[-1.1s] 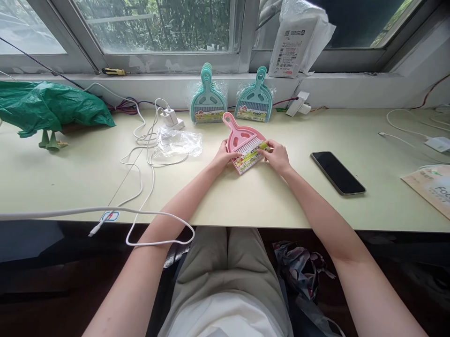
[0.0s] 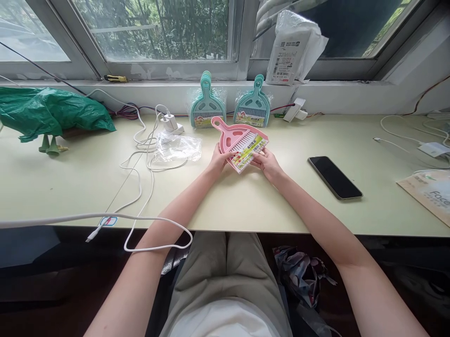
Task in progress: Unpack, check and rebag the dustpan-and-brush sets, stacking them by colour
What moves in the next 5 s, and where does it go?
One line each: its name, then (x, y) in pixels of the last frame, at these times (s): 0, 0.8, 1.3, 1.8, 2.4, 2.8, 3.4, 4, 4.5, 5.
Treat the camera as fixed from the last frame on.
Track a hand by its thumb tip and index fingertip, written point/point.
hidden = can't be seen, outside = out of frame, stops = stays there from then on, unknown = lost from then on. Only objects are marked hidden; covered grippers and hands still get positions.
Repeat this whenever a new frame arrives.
pink dustpan and brush set: (240, 143) (242, 143) (243, 143) (244, 142) (245, 145) (245, 147) (244, 151) (246, 152) (247, 148) (248, 144)
clear plastic bag: (178, 148) (178, 148) (178, 148) (178, 148) (178, 147) (203, 142) (204, 144) (205, 142) (210, 137) (225, 131)
left hand: (239, 153)/(230, 138) (239, 152)/(231, 137) (240, 153)/(233, 137) (232, 142)/(234, 141) (205, 149)/(204, 141) (210, 151)/(219, 151) (212, 158)/(223, 155) (207, 153)/(213, 139) (215, 152)/(223, 137) (227, 156)/(242, 142)

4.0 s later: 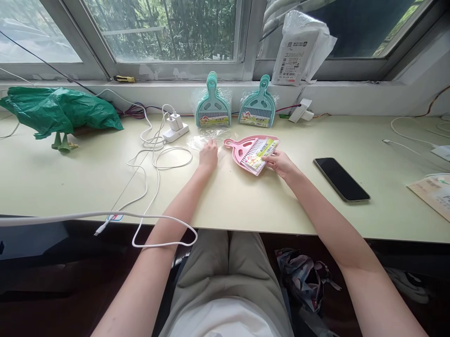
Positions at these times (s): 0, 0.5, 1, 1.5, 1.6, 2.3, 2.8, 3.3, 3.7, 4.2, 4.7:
pink dustpan and brush set: (251, 152) (251, 148) (253, 144) (257, 135) (255, 135) (251, 139) (255, 135) (256, 136) (251, 140) stops
colourful paper label card: (261, 155) (260, 152) (262, 150) (266, 145) (265, 145) (261, 149) (263, 146) (264, 147) (261, 149) stops
clear plastic bag: (210, 141) (215, 137) (230, 131) (234, 122) (234, 122) (238, 126) (244, 127) (246, 127) (241, 131) stops
left hand: (211, 152)/(218, 139) (220, 151)/(228, 137) (232, 156)/(247, 142) (222, 132)/(204, 122) (223, 133)/(219, 127) (242, 144)/(244, 139) (249, 146)/(251, 138) (240, 141)/(221, 123) (242, 155)/(250, 147) (248, 157)/(254, 148) (249, 159)/(254, 149)
right hand: (261, 159)/(263, 151) (259, 156)/(262, 148) (258, 154)/(262, 147) (263, 150)/(266, 144) (262, 150)/(265, 144) (258, 153)/(263, 142) (260, 151)/(265, 145) (259, 152)/(263, 147) (254, 155)/(258, 149) stops

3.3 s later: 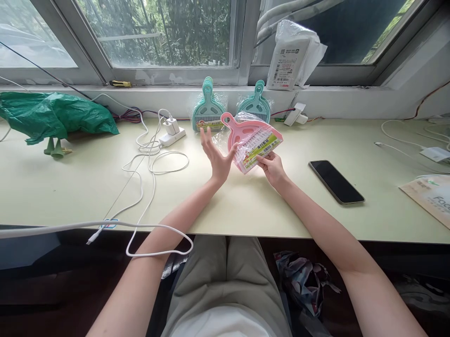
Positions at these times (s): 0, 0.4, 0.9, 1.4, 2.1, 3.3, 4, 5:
pink dustpan and brush set: (252, 140) (247, 144) (244, 146) (245, 145) (239, 149) (238, 151) (239, 152) (253, 136)
colourful paper label card: (260, 151) (257, 153) (255, 153) (257, 152) (254, 154) (253, 155) (252, 156) (261, 149)
clear plastic bag: (241, 132) (237, 136) (237, 137) (236, 138) (232, 145) (231, 149) (230, 150) (245, 130)
left hand: (236, 145)/(217, 128) (239, 159)/(247, 151) (245, 161)/(250, 152) (246, 163)/(250, 153) (246, 163)/(252, 152) (244, 163)/(253, 152) (245, 164)/(247, 152) (239, 142)/(232, 134)
right hand: (255, 155)/(259, 151) (251, 159)/(255, 153) (249, 160)/(251, 154) (250, 160)/(252, 153) (246, 164)/(247, 155) (247, 164)/(248, 152) (248, 163)/(249, 153) (259, 153)/(262, 148)

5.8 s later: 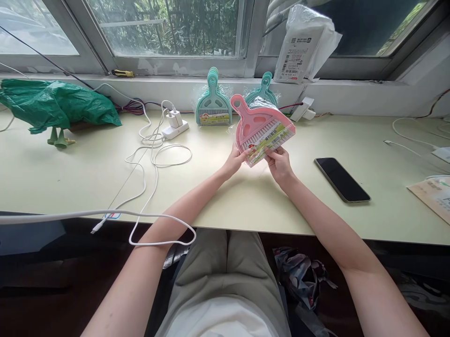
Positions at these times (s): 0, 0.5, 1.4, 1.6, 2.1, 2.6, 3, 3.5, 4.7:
pink dustpan and brush set: (262, 129) (259, 128) (262, 129) (262, 128) (261, 128) (259, 129) (258, 128) (258, 129) (239, 133)
colourful paper label card: (268, 143) (266, 143) (268, 143) (268, 143) (266, 143) (265, 143) (264, 143) (264, 144) (244, 142)
clear plastic bag: (258, 125) (255, 126) (257, 126) (258, 125) (258, 125) (256, 127) (256, 126) (255, 127) (237, 134)
left hand: (254, 147)/(248, 133) (249, 144)/(245, 133) (253, 151)/(254, 142) (253, 150)/(254, 142) (252, 150)/(252, 142) (252, 149)/(252, 139) (252, 149)/(251, 139) (251, 150)/(252, 140) (227, 144)/(228, 139)
right hand: (265, 148)/(268, 144) (260, 151)/(264, 143) (262, 150)/(268, 143) (262, 150)/(268, 143) (261, 151)/(266, 143) (262, 148)/(264, 144) (263, 148)/(264, 144) (265, 146)/(264, 143) (277, 147)/(278, 136)

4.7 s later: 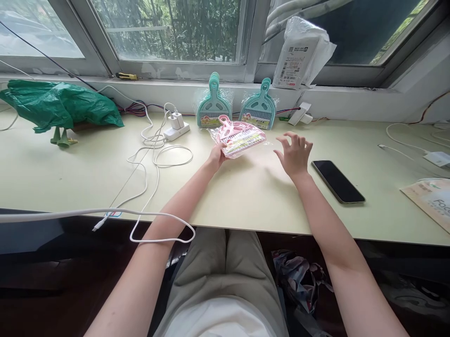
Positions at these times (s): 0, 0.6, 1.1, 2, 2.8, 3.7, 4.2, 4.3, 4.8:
pink dustpan and brush set: (239, 136) (246, 141) (251, 141) (254, 142) (254, 138) (249, 135) (222, 121) (219, 117) (213, 111)
colourful paper label card: (244, 144) (249, 150) (254, 154) (254, 159) (253, 156) (246, 153) (220, 135) (217, 131) (212, 124)
clear plastic bag: (237, 137) (244, 142) (250, 142) (253, 145) (254, 142) (249, 139) (222, 124) (219, 121) (213, 114)
left hand: (227, 145)/(229, 141) (235, 147)/(239, 147) (243, 159)/(246, 150) (246, 157)/(245, 150) (239, 151)/(238, 145) (231, 147)/(229, 143) (204, 142)/(200, 135) (203, 142)/(198, 135) (206, 143)/(205, 135)
right hand: (276, 149)/(277, 139) (272, 146)/(265, 146) (274, 146)/(269, 145) (266, 153)/(265, 149) (264, 152)/(269, 149) (259, 154)/(264, 150) (237, 137)/(238, 131) (235, 134)/(236, 128) (229, 127)/(230, 121)

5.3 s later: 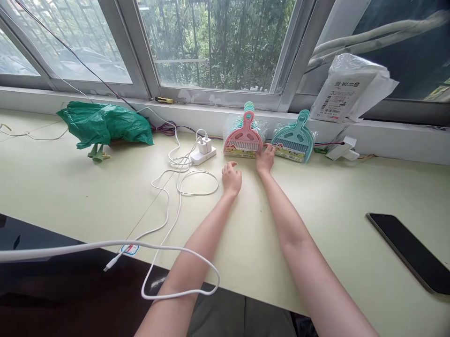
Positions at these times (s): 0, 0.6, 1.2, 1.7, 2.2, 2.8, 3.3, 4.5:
bagged teal dustpan and brush set: (293, 140) (293, 140) (293, 140) (296, 142) (294, 140) (286, 144) (306, 157) (281, 180)
left hand: (236, 172)/(237, 165) (236, 172)/(239, 167) (238, 173)/(242, 169) (238, 173)/(243, 171) (240, 174)/(245, 173) (240, 174)/(246, 173) (247, 173)/(249, 170) (267, 178)/(262, 173)
right hand: (257, 152)/(263, 146) (278, 143)/(285, 142) (300, 154)/(310, 153) (300, 159)/(311, 156) (300, 156)/(310, 152) (300, 153)/(302, 148) (323, 172)/(321, 173) (308, 194)/(296, 198)

